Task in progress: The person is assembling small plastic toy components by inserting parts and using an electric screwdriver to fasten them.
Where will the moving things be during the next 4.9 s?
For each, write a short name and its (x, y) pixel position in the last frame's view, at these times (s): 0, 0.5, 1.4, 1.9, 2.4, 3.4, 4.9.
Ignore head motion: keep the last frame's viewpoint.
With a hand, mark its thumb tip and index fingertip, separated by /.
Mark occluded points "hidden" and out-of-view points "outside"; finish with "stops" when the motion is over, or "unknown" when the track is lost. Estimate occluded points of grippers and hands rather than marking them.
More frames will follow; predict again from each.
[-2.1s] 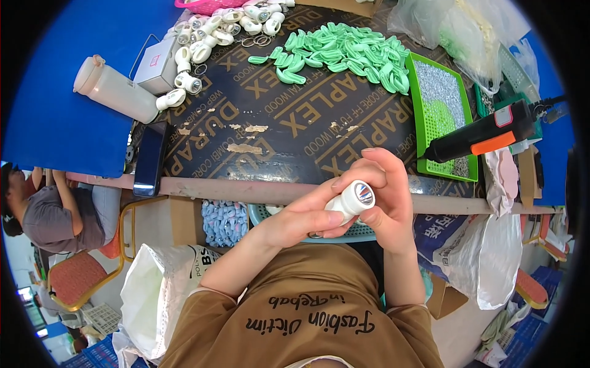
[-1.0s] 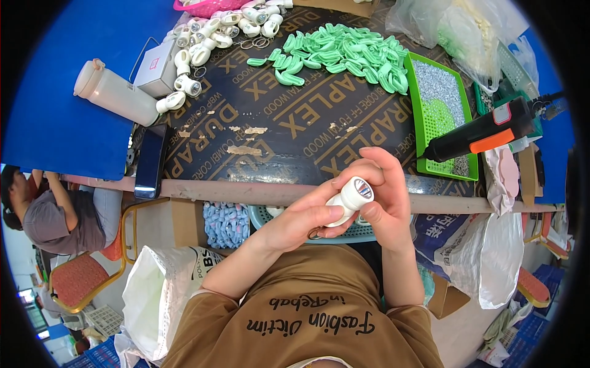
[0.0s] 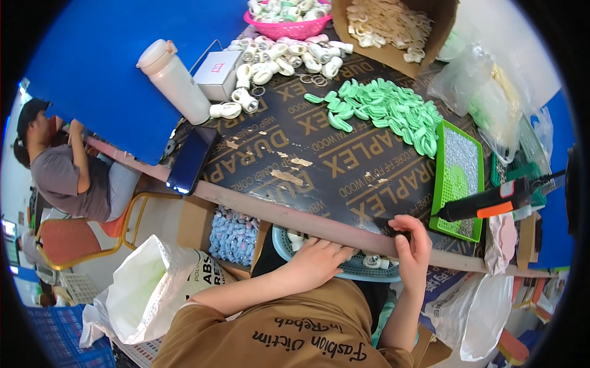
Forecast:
white keychain flashlight: (244, 99) (244, 99) (244, 99) (244, 99) (244, 99) (251, 99) (388, 176)
pile of white flashlights: (288, 57) (288, 57) (288, 57) (288, 57) (288, 57) (288, 57) (310, 76)
left hand: (340, 271)/(352, 245) (234, 101)/(238, 93) (230, 99)/(233, 101) (265, 93)/(265, 98) (285, 286)/(282, 282) (276, 118)/(261, 96) (302, 60)/(288, 51)
right hand: (397, 236)/(398, 220) (383, 234)/(384, 225) (386, 233)/(386, 227) (385, 232)/(385, 226) (384, 232)/(384, 226) (380, 230)/(380, 227) (376, 233)/(376, 229)

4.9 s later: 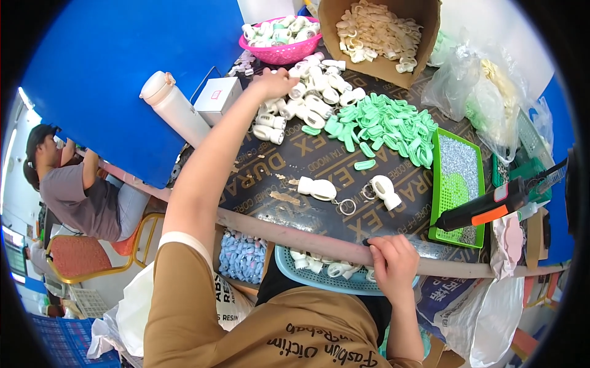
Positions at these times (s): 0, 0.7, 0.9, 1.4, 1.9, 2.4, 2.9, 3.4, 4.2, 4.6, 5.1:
white keychain flashlight: (384, 191) (355, 189) (352, 192) (351, 194) (351, 194) (332, 190) (326, 194) (333, 195) stops
pile of white flashlights: (309, 97) (301, 112) (311, 113) (321, 112) (305, 121) (303, 131) (304, 140) (306, 140) (286, 134) stops
battery holder with wired LED reflector: hidden hidden hidden hidden hidden hidden hidden hidden (374, 176) (390, 218) (394, 222)
left hand: (299, 82)/(285, 73) (305, 73)/(300, 62) (335, 62)/(324, 54) (341, 63)/(329, 55) (337, 92)/(332, 87) (340, 82)/(333, 76) (326, 104)/(328, 103) (333, 114)/(326, 111) (344, 146)/(352, 144) (351, 241)/(371, 239) (344, 235)/(366, 233)
right hand: (375, 248)/(375, 244) (343, 221)/(351, 191) (340, 224)/(346, 194) (339, 224)/(343, 196) (340, 224)/(344, 196) (318, 219)/(316, 182) (315, 227)/(312, 194) (339, 239)/(338, 221) (388, 212)/(396, 184) (404, 222)/(400, 203) (405, 226)/(406, 207)

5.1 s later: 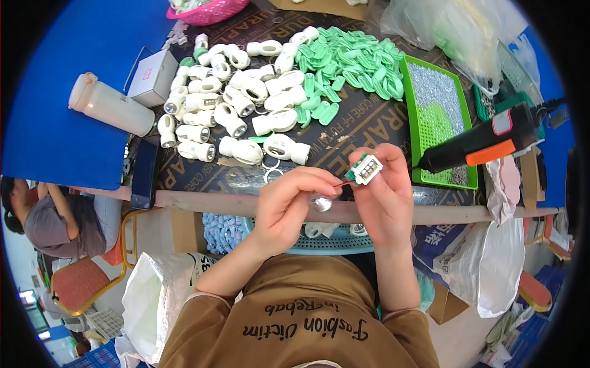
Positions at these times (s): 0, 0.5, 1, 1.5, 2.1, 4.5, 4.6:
battery holder with wired LED reflector: (365, 170) (375, 166) (377, 167) (376, 168) (345, 162) (354, 188) (354, 185)
left hand: (306, 195)/(331, 190) (346, 190)/(355, 183) (346, 190)/(352, 185) (345, 191)/(351, 184) (335, 151)/(346, 141) (351, 166)/(367, 169) (352, 167)/(371, 172)
right hand: (380, 175)/(378, 151) (391, 159)/(371, 146) (392, 164)/(376, 150) (380, 170)/(378, 146) (358, 164)/(362, 128) (362, 189)/(363, 153) (364, 184)/(365, 150)

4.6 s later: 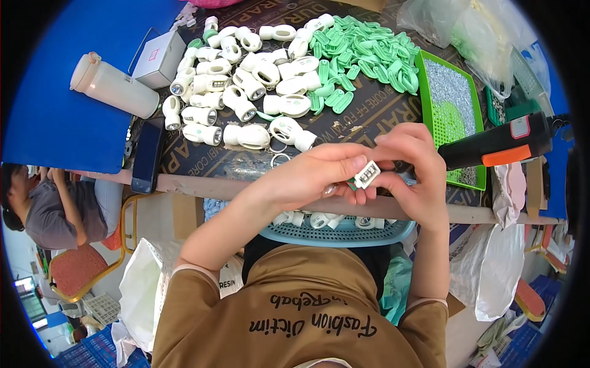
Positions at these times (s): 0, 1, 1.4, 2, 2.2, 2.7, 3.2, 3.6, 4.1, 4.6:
battery holder with wired LED reflector: (366, 175) (356, 151) (353, 152) (351, 147) (350, 148) (352, 151) (353, 148) (355, 149) (352, 145) (372, 145)
left hand: (366, 156)/(383, 163) (355, 145)/(367, 138) (351, 147)/(361, 140) (349, 142)/(356, 136) (347, 142)/(355, 138) (350, 144)/(358, 140) (350, 141)/(354, 138) (355, 143)/(359, 141) (350, 139)/(353, 136) (365, 141)/(374, 137)
right hand: (376, 175)/(381, 140) (361, 163)/(368, 147) (356, 162)/(365, 148) (357, 159)/(361, 143) (354, 157)/(360, 144) (356, 160)/(364, 149) (359, 159)/(363, 143) (360, 161)/(367, 155) (359, 157)/(364, 139) (380, 142)/(366, 128)

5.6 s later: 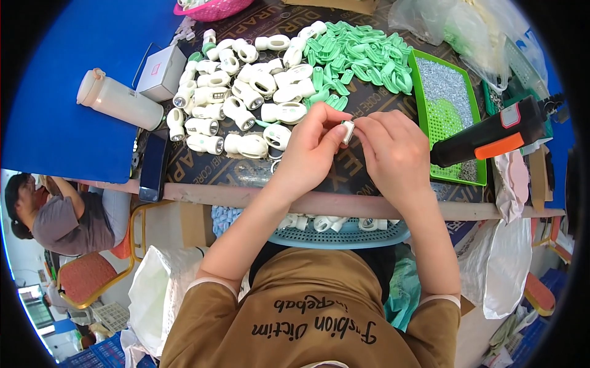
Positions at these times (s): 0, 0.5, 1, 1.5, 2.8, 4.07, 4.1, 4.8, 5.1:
battery holder with wired LED reflector: (347, 132) (350, 132) (336, 122) (340, 126) (344, 133) (345, 120) (349, 120) (353, 133) (353, 132)
left hand: (341, 128)/(345, 122) (339, 127)/(346, 124) (330, 121)/(336, 112) (334, 122)/(342, 115) (337, 130)/(346, 122) (341, 122)/(348, 114) (343, 120)/(350, 112) (346, 131)/(355, 123) (351, 138)/(353, 126)
right hand: (365, 130)/(366, 123) (364, 138)/(365, 131) (397, 170)/(383, 137) (406, 191)/(391, 163) (387, 180)/(381, 172) (505, 169)/(505, 157) (485, 200)/(487, 188) (495, 174)/(495, 167) (500, 111)/(500, 106)

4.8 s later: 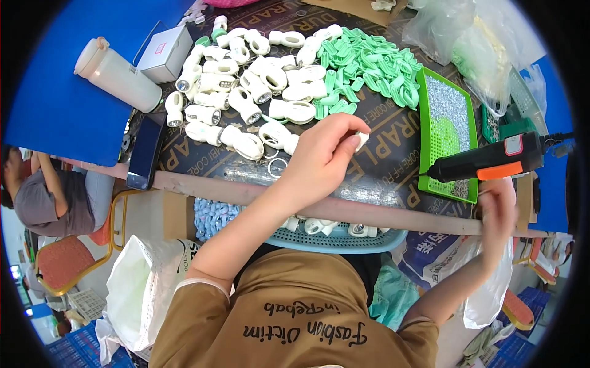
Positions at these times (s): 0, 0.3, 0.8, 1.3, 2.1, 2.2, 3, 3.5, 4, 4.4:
white keychain flashlight: (278, 137) (278, 137) (278, 137) (278, 137) (278, 137) (278, 137) (301, 139) (323, 138) (370, 163) (365, 163)
battery holder with wired LED reflector: (360, 141) (360, 140) (385, 167) (546, 183) hidden hidden hidden hidden hidden hidden
black and orange electric screwdriver: (490, 160) (490, 160) (490, 160) (490, 160) (490, 160) (490, 160) (485, 160) (495, 213) (532, 180) (508, 137)
left hand: (354, 138)/(364, 132) (358, 146)/(361, 134) (374, 172)/(387, 157) (392, 238)/(416, 232) (362, 194)/(372, 187) (363, 194)/(371, 188) (301, 154)/(306, 127) (302, 123)/(313, 121) (364, 158)/(376, 150) (367, 165)/(371, 146)
right hand: (486, 193)/(486, 187) (493, 134)/(494, 130) (511, 215)/(488, 217) (552, 216)/(549, 191) (514, 238)/(527, 210) (505, 223)/(521, 198) (459, 173)/(477, 140) (456, 236)/(473, 199) (533, 171)/(532, 141) (502, 122)/(494, 107)

